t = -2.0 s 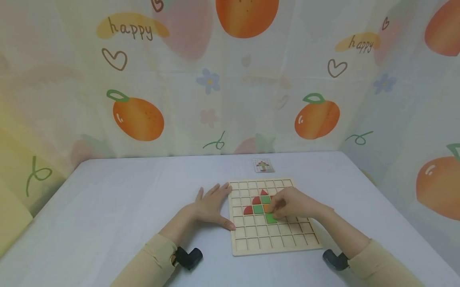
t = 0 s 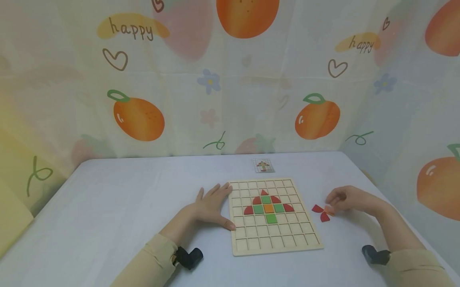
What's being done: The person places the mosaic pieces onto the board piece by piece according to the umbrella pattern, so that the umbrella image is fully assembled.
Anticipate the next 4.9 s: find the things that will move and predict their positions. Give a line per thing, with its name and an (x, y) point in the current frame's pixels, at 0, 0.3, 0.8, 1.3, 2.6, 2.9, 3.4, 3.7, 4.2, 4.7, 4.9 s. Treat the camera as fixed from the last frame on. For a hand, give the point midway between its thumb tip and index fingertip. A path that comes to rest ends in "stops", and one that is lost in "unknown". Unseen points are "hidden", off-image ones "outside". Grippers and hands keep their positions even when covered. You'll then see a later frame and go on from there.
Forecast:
salmon orange square tile: (329, 210) (329, 210) (329, 211) (330, 208) (286, 212) (277, 221) (275, 228) stops
right hand: (322, 207) (323, 208) (324, 210) (324, 208) (279, 211) (273, 218) (271, 224) (271, 224) (270, 224) (270, 222) (273, 217)

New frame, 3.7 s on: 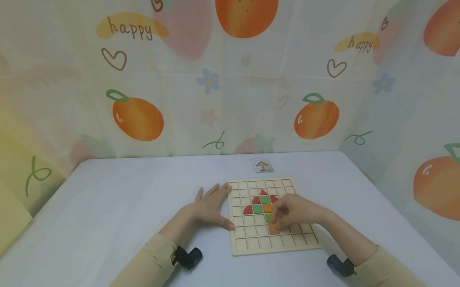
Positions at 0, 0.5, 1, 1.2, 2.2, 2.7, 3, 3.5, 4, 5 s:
red quarter-circle tile: (316, 209) (316, 209) (316, 209) (316, 209) (316, 209) (316, 209) (316, 209) (315, 208) (313, 205) (283, 214)
right hand: (270, 224) (269, 224) (270, 221) (272, 217) (300, 200) (309, 204) (309, 207) (308, 208) (307, 205) (276, 214)

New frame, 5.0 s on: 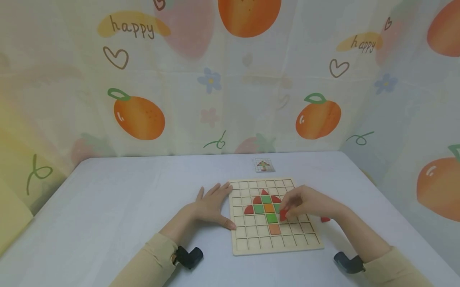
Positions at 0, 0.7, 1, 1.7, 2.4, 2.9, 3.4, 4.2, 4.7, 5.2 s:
red quarter-circle tile: (284, 214) (277, 234) (278, 239) stops
right hand: (277, 214) (272, 232) (273, 235) (273, 236) (274, 234) (286, 219) (306, 210) (320, 215) (321, 218) (323, 218)

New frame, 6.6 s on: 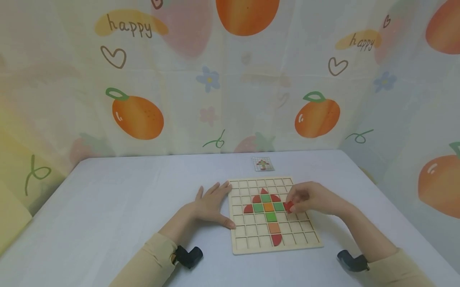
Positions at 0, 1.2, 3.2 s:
red quarter-circle tile: (290, 206) (266, 240) (266, 241)
right hand: (284, 207) (259, 236) (259, 237)

